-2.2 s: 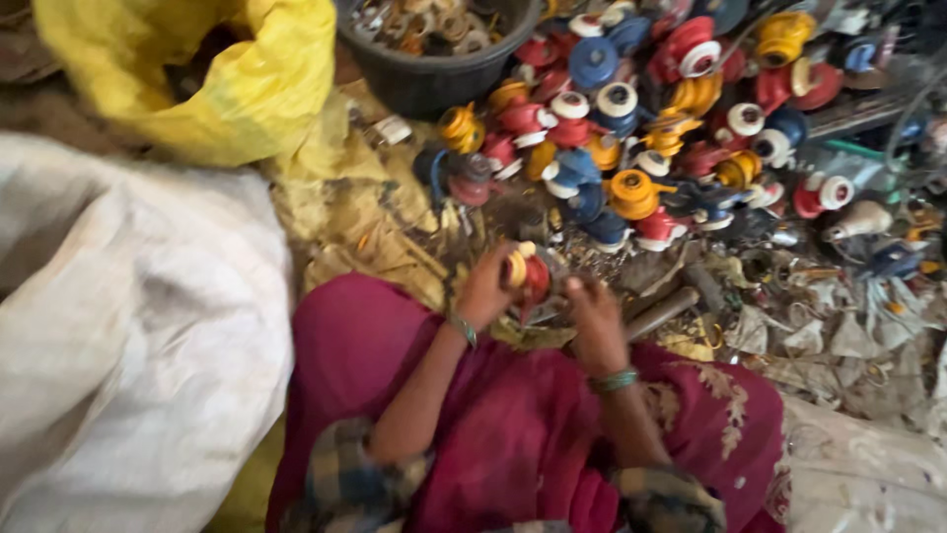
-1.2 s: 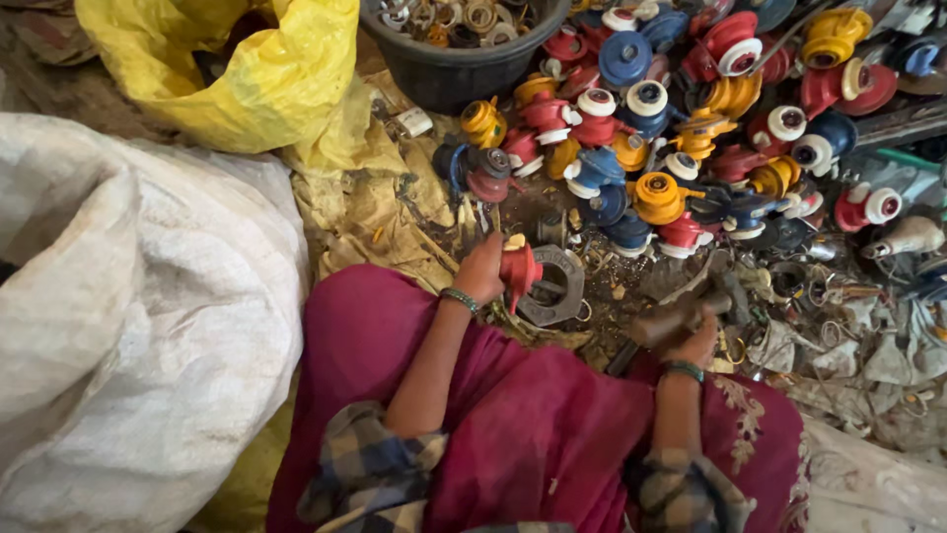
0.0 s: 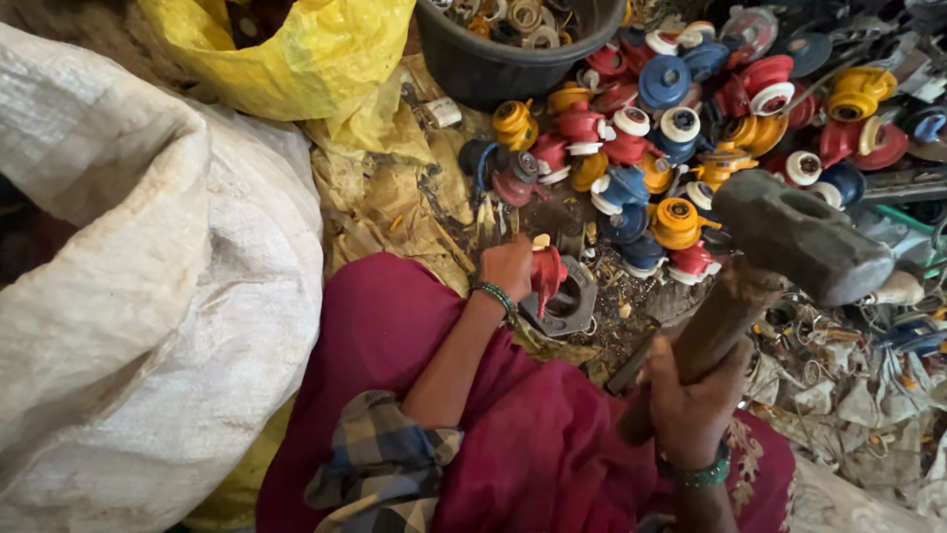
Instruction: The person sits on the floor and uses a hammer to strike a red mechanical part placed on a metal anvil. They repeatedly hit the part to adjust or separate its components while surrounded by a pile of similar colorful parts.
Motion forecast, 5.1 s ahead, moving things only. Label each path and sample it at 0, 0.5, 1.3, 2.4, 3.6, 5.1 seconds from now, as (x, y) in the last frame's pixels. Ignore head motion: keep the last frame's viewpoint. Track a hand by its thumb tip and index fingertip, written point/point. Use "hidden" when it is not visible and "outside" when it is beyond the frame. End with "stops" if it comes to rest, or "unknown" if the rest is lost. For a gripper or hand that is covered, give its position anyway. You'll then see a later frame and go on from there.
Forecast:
wooden-handled hammer: (732, 308) (745, 307) (856, 366) (870, 355) (614, 349) (634, 349)
left hand: (523, 267)/(520, 249) (525, 268)/(522, 250) (527, 273)/(521, 253) (524, 259)/(522, 246) (529, 298)/(513, 282) (533, 233)/(520, 244)
right hand: (653, 346)/(686, 339) (674, 357)/(698, 351) (773, 350)/(815, 338) (737, 330)/(755, 324) (596, 379)/(600, 370) (603, 379)/(615, 373)

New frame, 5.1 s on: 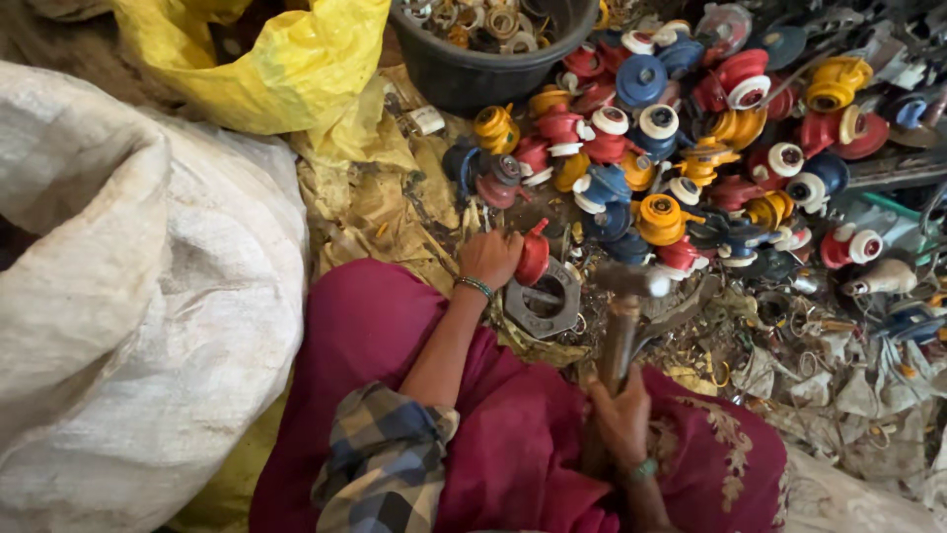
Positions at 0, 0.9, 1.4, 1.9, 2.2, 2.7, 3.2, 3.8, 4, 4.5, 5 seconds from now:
red gas regulator body: (530, 256) (533, 253) (525, 259) (526, 254) (531, 257) (531, 262) (531, 258) (526, 250) (524, 253) (522, 228) (546, 227)
wooden-handled hammer: (618, 343) (687, 313) (748, 291) (681, 305) (753, 292) (837, 294) (681, 297) (629, 325) (713, 307) (613, 391) (605, 390)
round red regulator cap: hidden hidden hidden hidden hidden hidden hidden (603, 281) (603, 281) (603, 281) (585, 300)
black rubber diaphragm with brass disc: hidden hidden hidden hidden hidden hidden hidden hidden hidden (526, 223) (550, 226)
left hand: (518, 233)/(507, 246) (514, 229)/(511, 238) (508, 234)/(503, 249) (510, 234)/(503, 245) (512, 236)/(500, 253) (515, 239)/(504, 252) (515, 237)/(506, 246) (511, 239)/(502, 250) (507, 236)/(505, 247) (498, 219)/(522, 221) (526, 209)/(534, 199)
right hand: (591, 376)/(603, 369) (653, 365)/(675, 353) (720, 353)/(747, 336) (647, 364)/(671, 353) (653, 327)/(666, 320) (779, 317)/(801, 308) (646, 337)/(658, 332) (616, 358)/(630, 359) (678, 339)/(696, 336) (610, 399)/(616, 419) (612, 279)/(610, 284)

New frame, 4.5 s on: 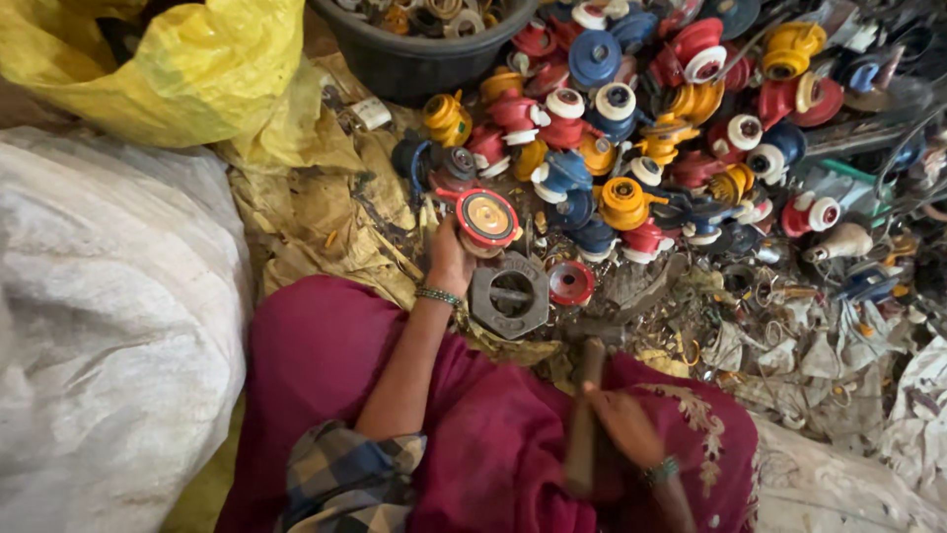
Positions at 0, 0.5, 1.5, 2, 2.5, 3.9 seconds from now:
red gas regulator body: (484, 222) (508, 219) (518, 218) (533, 287) (526, 284) (526, 296)
round red regulator cap: (571, 283) (549, 307) hidden hidden hidden hidden
black rubber diaphragm with brass disc: (487, 216) (512, 217) (526, 216) (538, 290) (530, 286) (533, 297)
left hand: (458, 215)/(483, 214) (485, 202)/(493, 190) (487, 198)/(501, 191) (522, 248)/(537, 267) (511, 249)/(529, 262) (522, 257)/(535, 275)
right hand: (587, 390)/(594, 408) (580, 267)/(580, 271) (537, 237)/(536, 221) (565, 305)/(580, 271) (547, 316)/(555, 297) (534, 329)/(546, 297)

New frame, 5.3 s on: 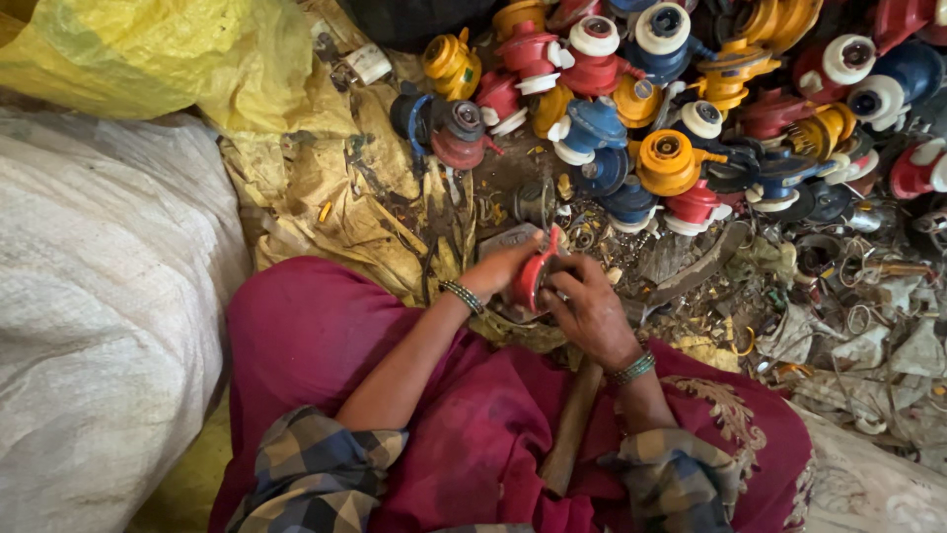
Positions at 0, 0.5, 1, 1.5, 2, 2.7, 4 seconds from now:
left hand: (535, 235)/(543, 276) (529, 224)/(550, 238) (537, 229)/(543, 242) (546, 235)/(549, 245) (539, 231)/(544, 252) (535, 227)/(547, 260) (536, 236)/(523, 280)
right hand: (544, 295)/(548, 280) (550, 281)/(565, 247) (540, 287)/(557, 254) (547, 289)/(571, 255) (542, 283)/(547, 256) (544, 285)/(548, 253) (544, 284)/(554, 260)

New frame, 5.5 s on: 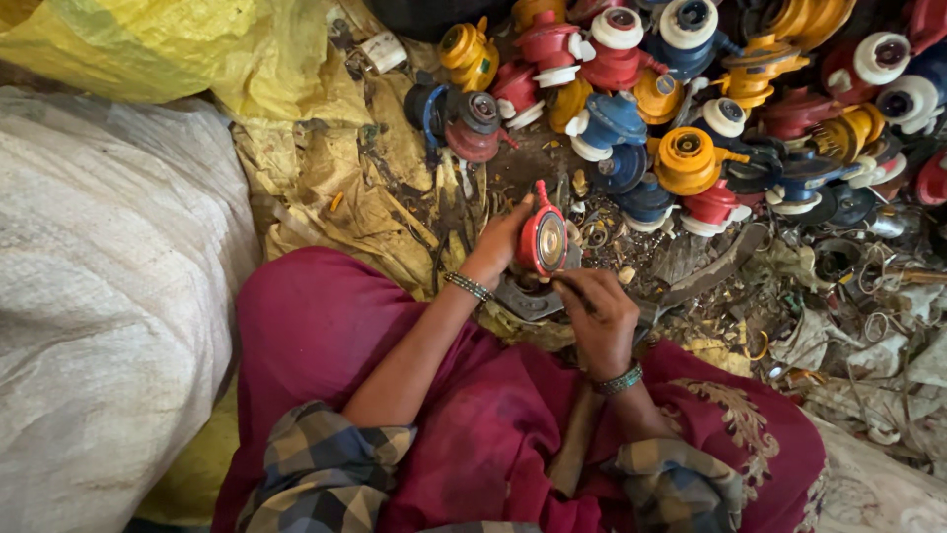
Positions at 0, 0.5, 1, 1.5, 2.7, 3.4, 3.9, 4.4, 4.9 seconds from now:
red gas regulator body: (542, 240) (548, 248) (552, 260) (554, 255) (487, 170) (494, 178) (529, 200) (590, 309) (576, 309)
black rubber diaphragm with brass disc: (550, 241) (558, 251) (560, 262) (563, 255) (513, 357) outside hidden hidden hidden
left hand: (526, 199)/(545, 227) (537, 207)/(552, 239) (546, 220)/(563, 228) (549, 215)/(569, 235) (457, 157)/(485, 169) (465, 160)/(486, 162) (508, 177)/(523, 170) (571, 288)/(593, 262) (559, 319)/(559, 295)
right hand: (561, 286)/(566, 272) (559, 285)/(559, 273) (566, 285)/(573, 271) (564, 284)/(572, 274) (536, 348)/(524, 326) outside (560, 313)/(570, 284) (578, 345)/(601, 306) (632, 326)/(577, 314)

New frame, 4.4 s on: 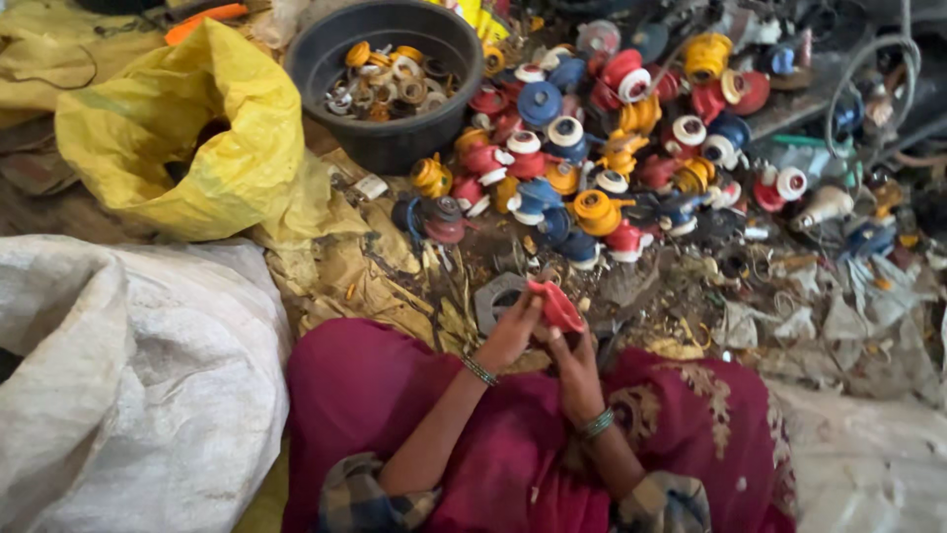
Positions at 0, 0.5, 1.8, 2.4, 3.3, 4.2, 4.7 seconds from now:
red gas regulator body: (555, 308) (546, 313) (480, 286) (479, 282) (477, 278) (477, 280) (484, 282)
wooden-handled hammer: (567, 359) (567, 359) (576, 316) (569, 294) (514, 310) (616, 249) (545, 294)
left hand: (537, 296)/(547, 279) (534, 314)/(530, 302) (479, 297)/(468, 296) stops
right hand: (554, 331)/(561, 305) (588, 317)/(550, 325) (566, 341)/(572, 332) (556, 320)/(559, 310) (516, 319)/(532, 303) (597, 291)/(591, 289) (552, 312)/(561, 312)

